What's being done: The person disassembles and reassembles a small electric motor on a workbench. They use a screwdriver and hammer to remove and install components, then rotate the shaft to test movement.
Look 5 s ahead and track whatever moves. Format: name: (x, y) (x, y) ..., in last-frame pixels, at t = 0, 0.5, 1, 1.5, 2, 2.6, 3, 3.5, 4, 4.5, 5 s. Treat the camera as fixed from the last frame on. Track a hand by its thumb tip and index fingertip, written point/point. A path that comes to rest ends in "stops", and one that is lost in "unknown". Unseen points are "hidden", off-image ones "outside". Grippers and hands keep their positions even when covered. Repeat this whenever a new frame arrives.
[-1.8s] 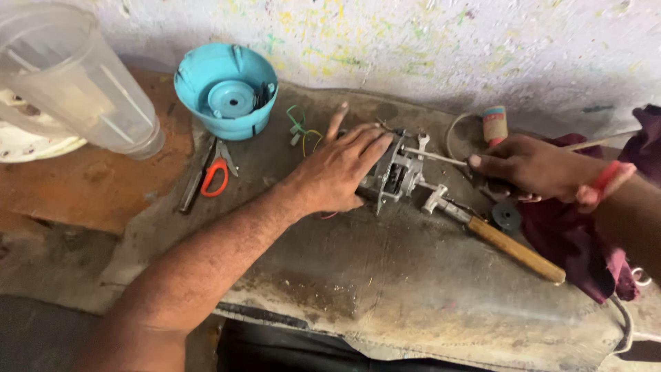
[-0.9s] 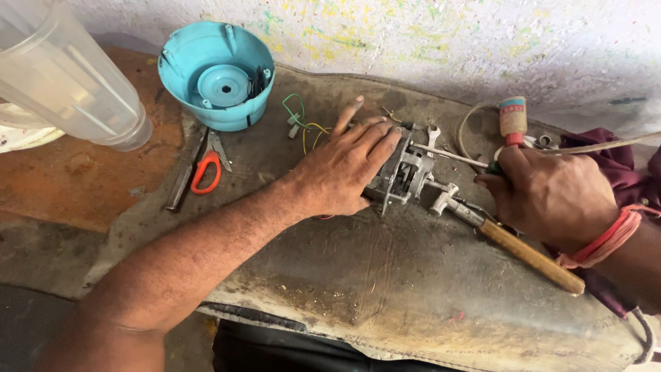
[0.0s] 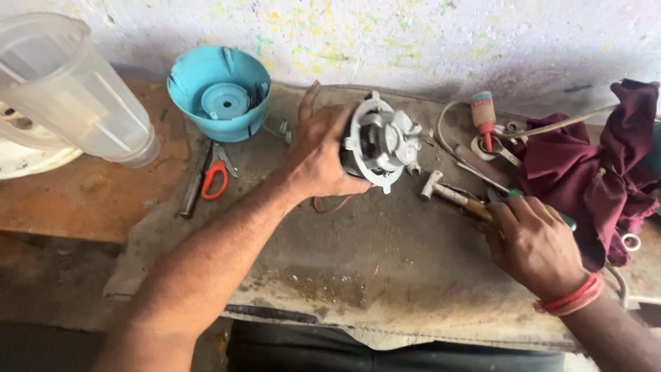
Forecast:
small metal electric motor: (374, 143) (379, 155) (377, 154) (377, 152) (375, 146) (376, 143) (369, 141) (374, 142) (375, 162) (375, 158) (370, 161)
green-handled screwdriver: (513, 194) (513, 194) (513, 194) (513, 194) (513, 194) (513, 194) (513, 194) (513, 194) (513, 192) (524, 214) (461, 272)
wooden-handled hammer: (483, 212) (480, 202) (488, 184) (460, 203) (461, 219) (484, 211) (484, 215) (485, 220) (486, 226) stops
left hand: (376, 184)/(368, 106) (382, 191)/(372, 119) (386, 195)/(366, 116) (387, 192)/(370, 116) (379, 189)/(359, 111) (383, 184)/(361, 109) (383, 184)/(364, 116) (384, 183)/(365, 120) (367, 197)/(373, 123) (367, 192)/(370, 120) (344, 150)/(332, 108)
right hand: (486, 226)/(497, 215) (488, 211)/(477, 191) (483, 193)/(499, 145) (458, 212)/(461, 171) (443, 225)/(470, 200) (480, 222)/(475, 199) (381, 161)/(403, 113) (394, 159)/(402, 131) (515, 200)/(524, 190) (539, 233)/(556, 221) (483, 241)/(493, 242)

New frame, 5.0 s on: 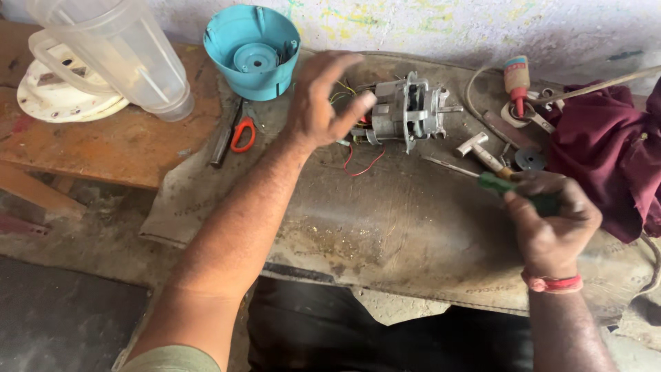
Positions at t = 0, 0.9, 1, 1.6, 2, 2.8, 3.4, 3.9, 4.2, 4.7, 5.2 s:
small metal electric motor: (398, 112) (400, 72) (391, 65) (383, 55) (382, 53) (421, 86) (436, 122) (433, 124) (437, 126) (409, 120) (403, 117)
green-handled screwdriver: (491, 182) (475, 174) stops
wooden-handled hammer: (506, 175) (521, 178) (522, 169) (433, 137) (443, 140) (572, 140) (563, 103) (547, 131) (573, 140) (559, 174) (514, 131)
left hand: (371, 99)/(361, 57) (399, 101)/(399, 52) (389, 83)/(397, 52) (369, 56)/(392, 49) (375, 54)/(398, 45) (423, 122)/(427, 50) (424, 102)/(453, 108) (433, 115)/(452, 112) (434, 145)/(457, 99) (397, 163)/(411, 84) (392, 157)/(410, 76)
right hand: (511, 193)/(521, 194) (513, 175)/(522, 159) (513, 168)/(522, 140) (426, 135)/(441, 121) (435, 137)/(444, 135) (559, 136)/(559, 127) (556, 122)/(561, 72) (541, 136)/(527, 96) (558, 130)/(573, 90) (549, 185)/(537, 156) (424, 152)/(445, 73)

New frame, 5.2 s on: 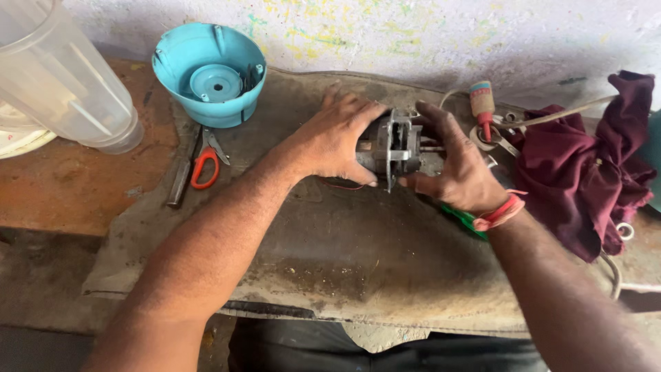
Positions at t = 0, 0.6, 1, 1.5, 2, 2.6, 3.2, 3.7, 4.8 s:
small metal electric motor: (382, 149) (382, 151) (379, 144) (393, 130) (406, 126) (399, 139) (393, 159) (385, 161) (388, 150)
left hand: (370, 186)/(386, 104) (368, 191)/(387, 110) (370, 160)/(376, 88) (343, 87)/(337, 63) (377, 121)/(391, 93) (367, 144)/(373, 126) (348, 91)/(352, 81) (333, 142)/(333, 140) (362, 130)/(358, 101)
right hand: (405, 184)/(423, 104) (405, 180)/(418, 114) (407, 175)/(413, 117) (419, 154)/(435, 119) (429, 155)/(443, 119) (429, 177)/(440, 124) (430, 186)/(432, 132) (426, 189)/(431, 136) (429, 173)/(439, 127)

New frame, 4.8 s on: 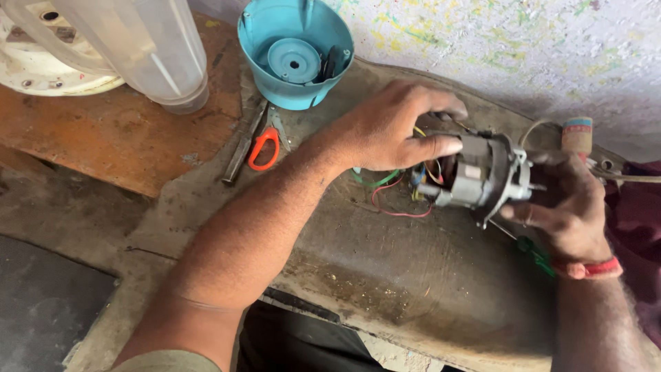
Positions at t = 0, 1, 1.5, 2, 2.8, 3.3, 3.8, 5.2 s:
small metal electric motor: (470, 176) (475, 151) (503, 159) (486, 151) (470, 154) stops
green-handled screwdriver: (526, 245) (526, 245) (537, 251) (556, 261) (537, 265) (528, 247) (528, 239) (538, 251)
left hand: (454, 152)/(454, 117) (456, 118)/(469, 96) (505, 197)/(537, 101) (474, 183)/(519, 102) (468, 199)/(482, 114) stops
right hand: (505, 210)/(530, 161) (508, 173)/(538, 146) (540, 264)/(551, 249) (558, 273)/(572, 258) (538, 279)/(548, 259) (538, 258)/(528, 241) (520, 252)/(545, 262) (554, 247)/(534, 237)

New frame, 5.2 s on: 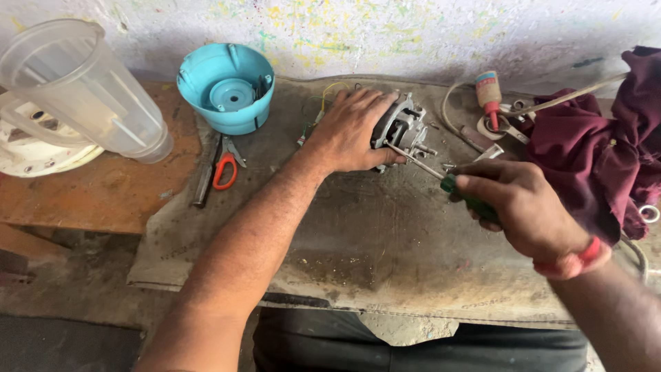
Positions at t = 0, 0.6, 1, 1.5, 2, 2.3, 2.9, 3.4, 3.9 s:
left hand: (402, 165)/(390, 92) (387, 160)/(390, 115) (381, 149)/(386, 135) stops
right hand: (459, 177)/(450, 175) (447, 185)/(438, 198) (467, 177)/(453, 175) (475, 182)/(470, 177) (483, 183)/(492, 174) (482, 192)/(488, 178) (474, 207)/(486, 197) (475, 203)/(491, 189) (485, 192)/(481, 192)

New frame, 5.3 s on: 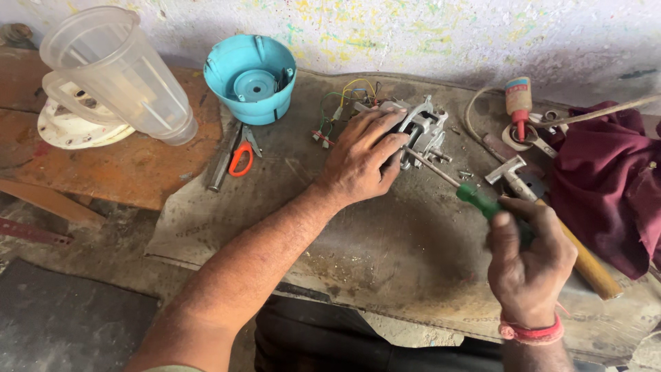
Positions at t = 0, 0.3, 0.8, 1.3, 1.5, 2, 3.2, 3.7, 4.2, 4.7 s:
green-handled screwdriver: (467, 191) (469, 192) (467, 194) (471, 192) (467, 194) (468, 195) (472, 190) (468, 190) (469, 191) (504, 189)
right hand: (491, 212)/(503, 211) (500, 217)/(515, 199) (500, 218)/(511, 201) (508, 217)/(514, 203) (496, 216)/(506, 201) (489, 220)/(502, 209) (492, 221)/(511, 206) (501, 215)/(515, 195) (495, 220)/(520, 199) (562, 205)/(565, 201)

